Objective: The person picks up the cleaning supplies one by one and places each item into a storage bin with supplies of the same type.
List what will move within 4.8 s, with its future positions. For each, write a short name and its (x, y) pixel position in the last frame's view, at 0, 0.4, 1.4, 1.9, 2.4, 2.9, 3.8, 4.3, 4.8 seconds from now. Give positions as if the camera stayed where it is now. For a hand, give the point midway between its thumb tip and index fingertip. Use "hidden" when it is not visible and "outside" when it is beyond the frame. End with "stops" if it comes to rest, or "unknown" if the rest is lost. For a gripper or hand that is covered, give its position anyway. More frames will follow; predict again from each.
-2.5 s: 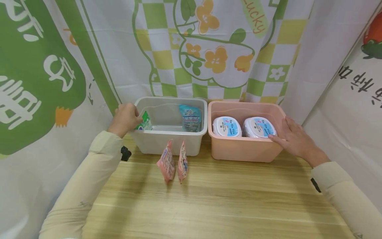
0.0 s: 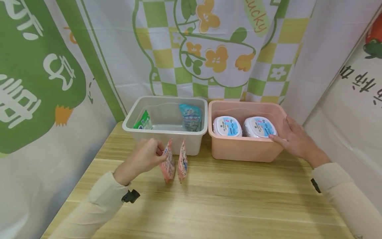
pink detergent pouch with text label: (167, 163) (167, 162) (166, 162) (163, 162) (161, 161) (160, 158) (156, 149) (155, 143) (154, 136)
left hand: (161, 154) (160, 156) (156, 156) (154, 154) (151, 152) (151, 149) (147, 138) (145, 133) (144, 124)

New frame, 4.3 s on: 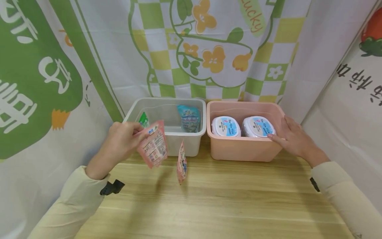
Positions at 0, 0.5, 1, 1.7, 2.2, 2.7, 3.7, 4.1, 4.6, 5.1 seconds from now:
pink detergent pouch with text label: (153, 145) (151, 138) (151, 128) (152, 118) (153, 108) (153, 104) (157, 109) stops
left hand: (143, 135) (141, 126) (141, 117) (142, 103) (143, 92) (144, 89) (149, 94) (150, 95) (151, 95) (153, 95)

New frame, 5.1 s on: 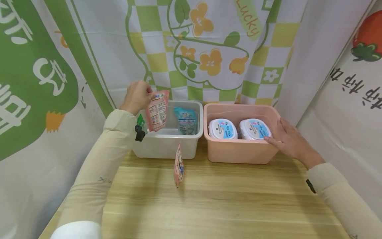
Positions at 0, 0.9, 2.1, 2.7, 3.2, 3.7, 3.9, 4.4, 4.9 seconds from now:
pink detergent pouch with text label: (156, 112) (159, 113) (160, 116) (158, 118) (159, 119) (160, 121) stops
left hand: (150, 97) (152, 100) (153, 104) (151, 106) (151, 110) (152, 112) stops

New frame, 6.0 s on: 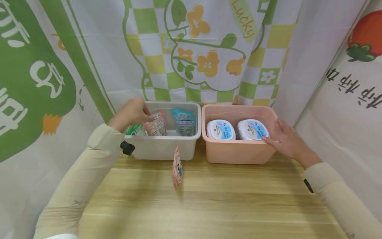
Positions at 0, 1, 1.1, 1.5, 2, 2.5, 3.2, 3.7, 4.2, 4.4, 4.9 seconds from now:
pink detergent pouch with blue figure illustration: (177, 168) (177, 168) (177, 168) (177, 168) (177, 168) (177, 167) (177, 166) (175, 165) (175, 164) (174, 163) (172, 161)
left hand: (148, 120) (160, 141) (161, 142) (165, 151) (169, 159) (171, 165) (166, 164) (163, 161) (163, 156) (163, 155) (162, 151)

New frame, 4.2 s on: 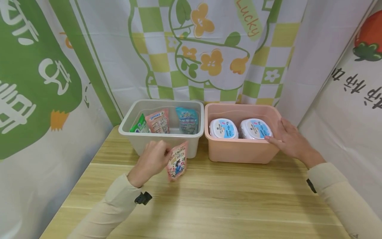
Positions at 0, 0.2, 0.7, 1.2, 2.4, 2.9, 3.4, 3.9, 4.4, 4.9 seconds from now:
pink detergent pouch with blue figure illustration: (177, 161) (177, 161) (175, 158) (171, 155) (167, 146) (166, 139) (167, 129) (169, 122) (169, 114) (168, 110)
left hand: (166, 154) (166, 153) (165, 149) (161, 144) (155, 133) (155, 126) (155, 116) (156, 107) (157, 99) (156, 94)

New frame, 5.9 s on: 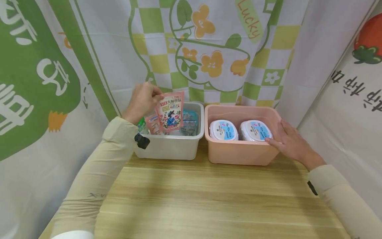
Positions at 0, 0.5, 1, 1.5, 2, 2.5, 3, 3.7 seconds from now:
pink detergent pouch with blue figure illustration: (170, 112) (170, 115) (172, 120) (173, 122) (173, 125) (173, 127) stops
left hand: (159, 99) (160, 102) (162, 107) (163, 110) (164, 115) (164, 117) (165, 121) (166, 123)

